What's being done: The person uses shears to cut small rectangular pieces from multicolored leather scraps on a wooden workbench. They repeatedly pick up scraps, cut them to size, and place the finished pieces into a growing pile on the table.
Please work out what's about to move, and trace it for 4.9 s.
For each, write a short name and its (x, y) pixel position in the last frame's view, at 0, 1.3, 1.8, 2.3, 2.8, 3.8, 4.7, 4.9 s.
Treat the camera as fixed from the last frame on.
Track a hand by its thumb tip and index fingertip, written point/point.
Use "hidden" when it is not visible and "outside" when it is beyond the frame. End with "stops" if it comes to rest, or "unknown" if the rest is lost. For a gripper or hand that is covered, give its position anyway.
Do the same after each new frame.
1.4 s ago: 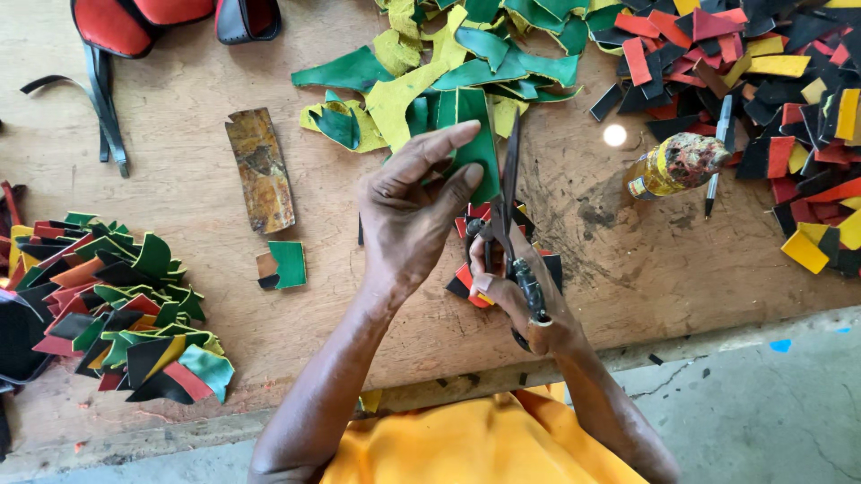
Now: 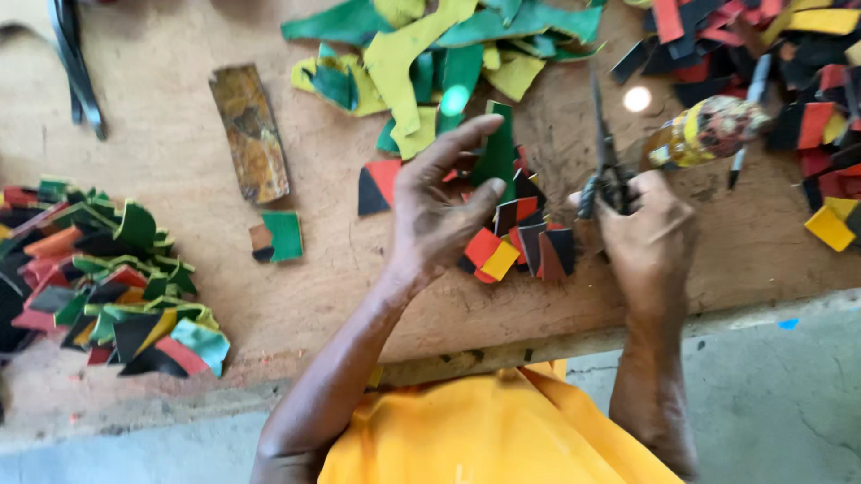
black-handled metal shears: (608, 172) (582, 164) stops
curved green leather piece: (495, 151) (423, 150) (404, 141) (400, 140) (400, 137) (402, 135) (425, 140) (415, 194)
red and black leather patch: (379, 186) (360, 153) (348, 146) (362, 148) (356, 147) (357, 145) (362, 155) (390, 168)
left hand: (501, 188)/(498, 121) (371, 153)/(365, 131) (364, 153)/(350, 114) (367, 153)/(375, 137) (381, 164)/(374, 129) (372, 163)/(376, 133) (364, 166)/(348, 121) (378, 168)/(384, 141)
right hand: (587, 194)/(622, 203) (416, 162)/(415, 138) (405, 185)/(398, 118) (401, 192)/(396, 118) (403, 192)/(396, 117) (402, 194)/(398, 120) (423, 151)/(419, 124) (410, 177)/(401, 160)

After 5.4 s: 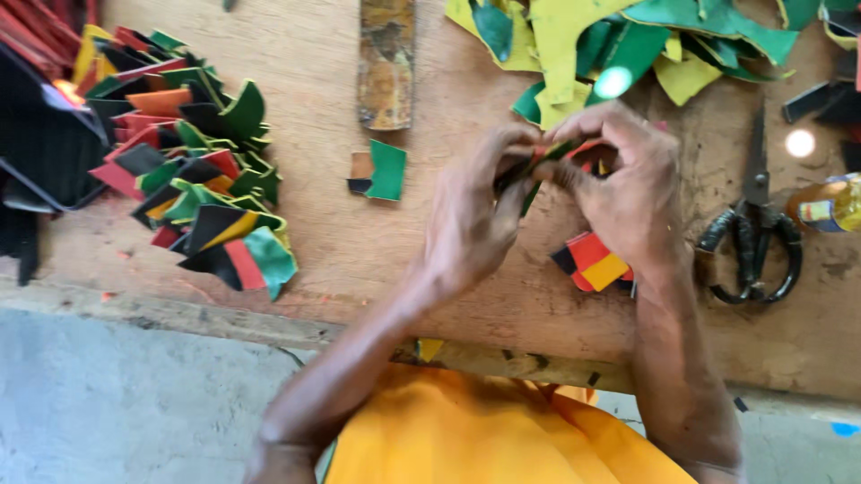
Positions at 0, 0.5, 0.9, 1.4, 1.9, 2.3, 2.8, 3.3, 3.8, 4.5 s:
curved green leather piece: (541, 168) (426, 176) (423, 169) (405, 182) stops
red and black leather patch: (518, 164) (416, 176) (410, 165) (397, 170) stops
red and yellow leather patch: (597, 261) (597, 261) (597, 261) (597, 261) (597, 261) (597, 261) (597, 261) (597, 261) (596, 241) (662, 195)
maroon and black leather patch: hidden hidden hidden hidden hidden (658, 176) (655, 168) (618, 191) (610, 191) (610, 191)
left hand: (527, 185)/(529, 145) (423, 195)/(408, 144) (427, 206)/(414, 159) (496, 203)/(505, 135) (616, 204)/(639, 146) (634, 219)/(653, 146) (646, 152)/(660, 140) (628, 169)/(639, 151) (563, 250)/(566, 223) (620, 179)/(625, 174)
right hand: (532, 167)/(552, 137) (434, 174)/(426, 142) (423, 167)/(418, 127) (499, 178)/(495, 137) (693, 204)/(733, 145) (627, 287)/(684, 191) (685, 201)/(720, 153) (667, 155)/(682, 155) (696, 174)/(720, 166) (652, 198)/(665, 172)

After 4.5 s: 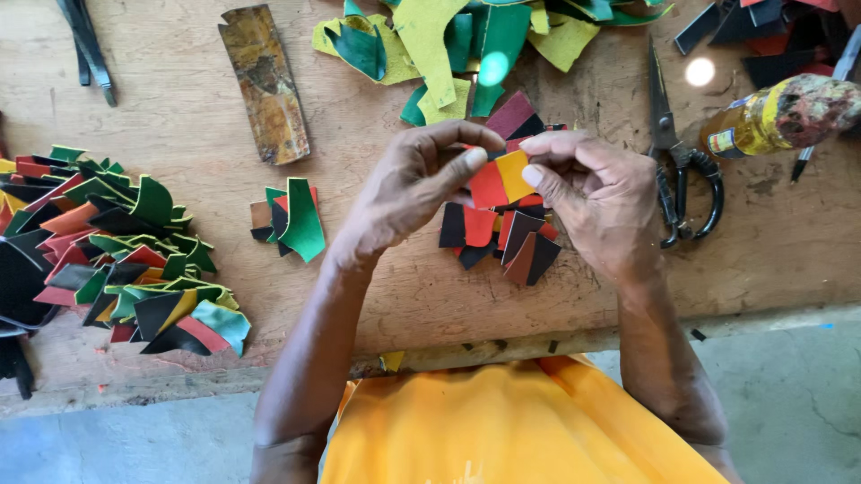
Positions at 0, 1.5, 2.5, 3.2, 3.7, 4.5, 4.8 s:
black-handled metal shears: (667, 145) (634, 193) (598, 219) (605, 208) (603, 206) stops
red and yellow leather patch: (500, 179) (599, 134) (657, 91) (660, 76) (664, 71) (667, 75) (669, 76)
left hand: (488, 160)/(499, 151) (572, 155)/(573, 89) (603, 106)/(604, 55) (607, 89)/(606, 40) stops
right hand: (526, 169)/(529, 141) (639, 253)/(659, 230) (575, 273)/(569, 249) (576, 259)/(578, 254) (570, 254)/(580, 256) (571, 245)/(574, 248) (568, 244)/(572, 248)

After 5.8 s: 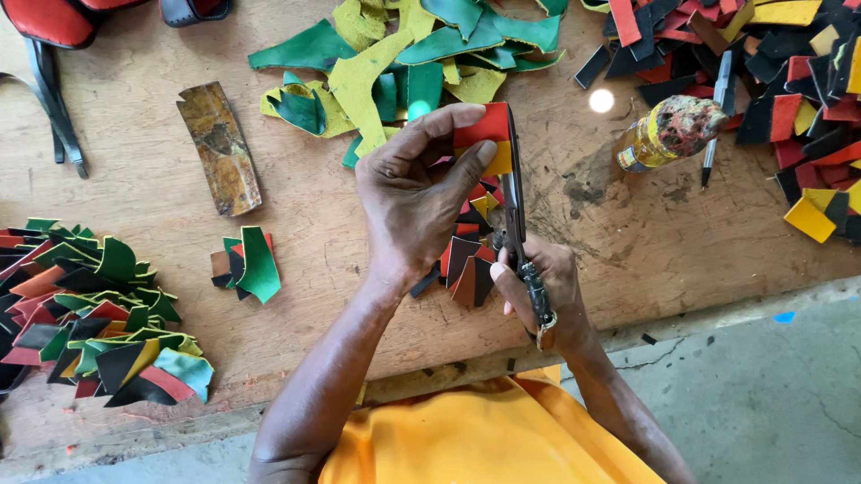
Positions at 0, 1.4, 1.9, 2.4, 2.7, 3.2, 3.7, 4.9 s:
black-handled metal shears: (517, 231) (569, 196) (530, 194) stops
red and yellow leather patch: (484, 137) (501, 208) (362, 152) (331, 161) (338, 160) (365, 156) (363, 151) (213, 143)
rusty rectangular metal plate: (221, 149) (221, 149) (221, 149) (221, 149) (221, 149) (221, 149) (221, 149) (196, 114)
left hand: (487, 151)/(477, 109) (515, 217)/(512, 169) (347, 131)/(357, 119) (323, 148)/(318, 126) (336, 152)/(327, 125) (350, 161)/(356, 124) (355, 152)/(359, 131) (217, 163)/(195, 158)
right hand: (496, 264)/(500, 269) (561, 246)/(591, 232) (493, 147)/(496, 133) (394, 160)/(390, 118) (435, 102)/(426, 85) (432, 106)/(436, 69) (419, 95)/(417, 80) (386, 97)/(391, 84)

